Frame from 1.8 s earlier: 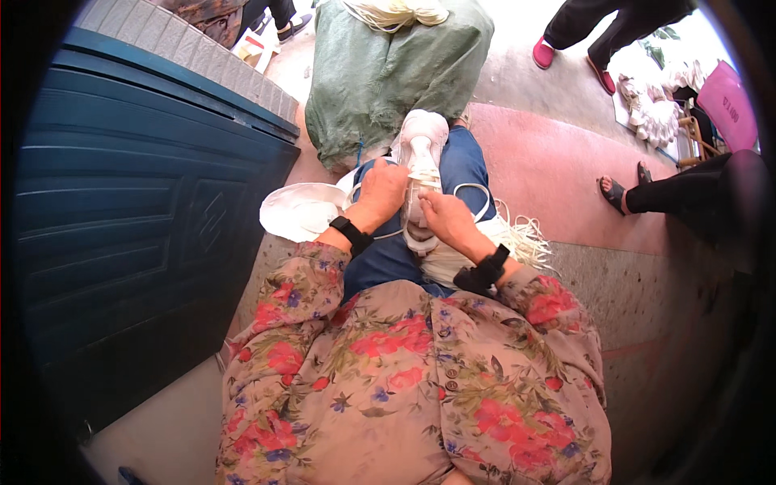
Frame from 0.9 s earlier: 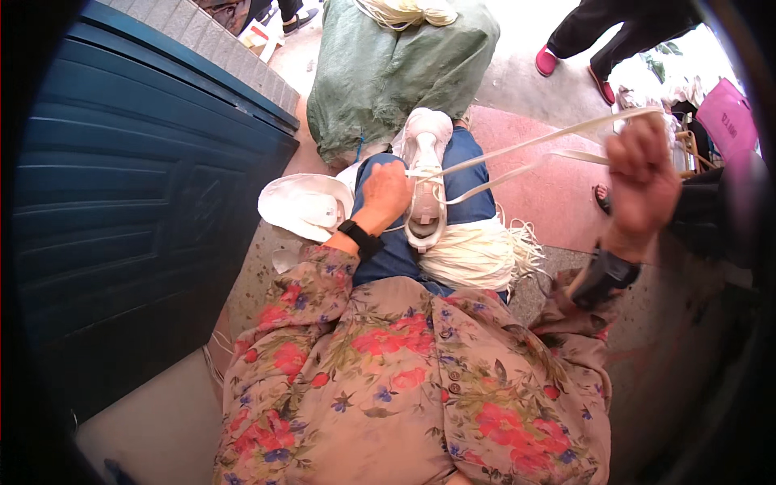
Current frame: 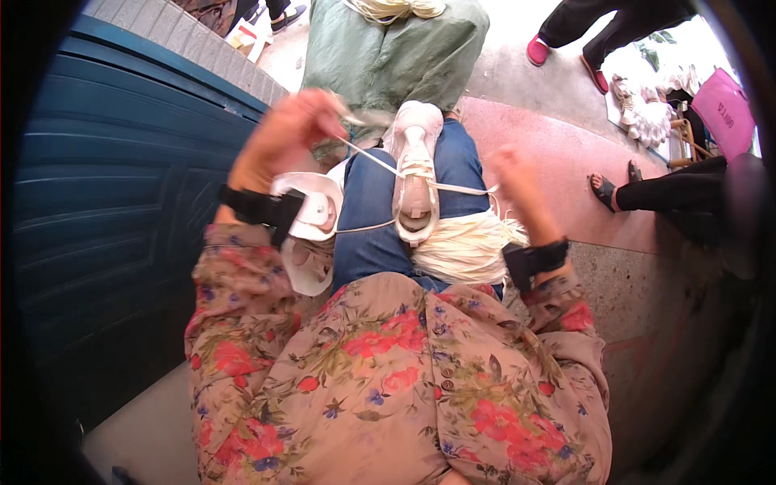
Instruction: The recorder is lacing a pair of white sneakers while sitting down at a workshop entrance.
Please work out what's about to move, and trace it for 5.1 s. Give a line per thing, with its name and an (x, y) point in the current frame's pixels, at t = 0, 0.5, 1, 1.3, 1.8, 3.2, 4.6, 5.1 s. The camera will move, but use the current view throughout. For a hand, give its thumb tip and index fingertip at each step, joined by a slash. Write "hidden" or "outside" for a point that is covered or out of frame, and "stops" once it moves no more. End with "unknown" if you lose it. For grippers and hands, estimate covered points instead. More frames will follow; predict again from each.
left hand: (316, 99)/(326, 117) (383, 156)/(383, 161) (401, 184)/(398, 185) (410, 187)/(410, 187) (415, 178)/(416, 167) (412, 195)/(410, 192) (409, 194)/(409, 192) (406, 185)/(410, 191)
right hand: (494, 156)/(496, 156) (416, 213)/(419, 228) (418, 214)/(418, 220) (416, 217)/(418, 222) (415, 216)/(416, 229) (440, 175)/(437, 177) (423, 178)/(421, 173) (410, 181)/(412, 178)

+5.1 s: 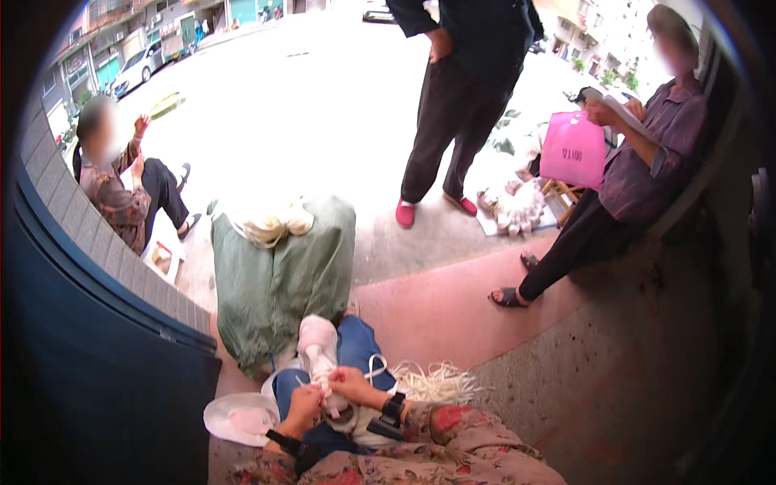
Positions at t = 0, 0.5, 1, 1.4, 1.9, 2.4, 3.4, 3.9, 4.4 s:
left hand: (323, 390)/(328, 393) (325, 392)/(326, 396) (328, 394)/(329, 391) (323, 385)/(324, 397) (323, 386)/(327, 386) (322, 382)/(328, 382) (324, 384)/(327, 386) (321, 384)/(322, 386) (233, 373)/(239, 371)
right hand: (326, 383)/(328, 380) (328, 385)/(330, 382) (329, 382)/(329, 379) (337, 379)/(338, 371) (334, 379)/(335, 374) (339, 373)/(343, 369) (335, 376)/(338, 373) (333, 376)/(335, 373) (354, 362)/(353, 364)

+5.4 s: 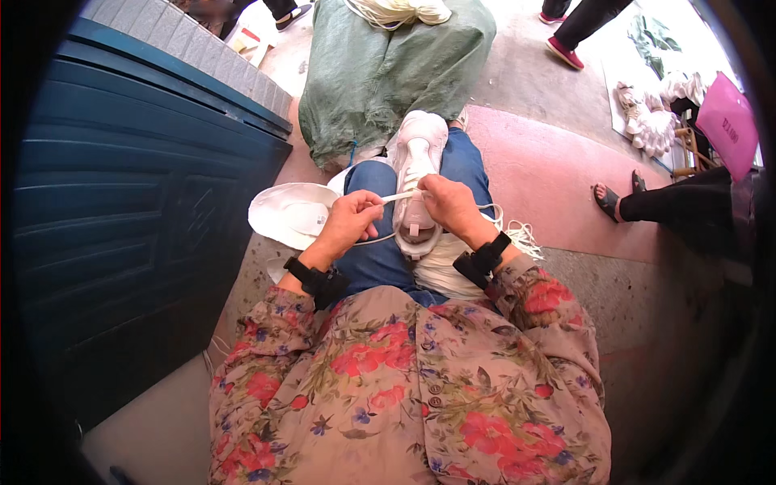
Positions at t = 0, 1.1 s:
flat white shoelace: (407, 193) (437, 198)
left hand: (380, 209)/(382, 203) (425, 185)/(426, 181)
right hand: (427, 195)/(425, 187) (449, 175)/(447, 161)

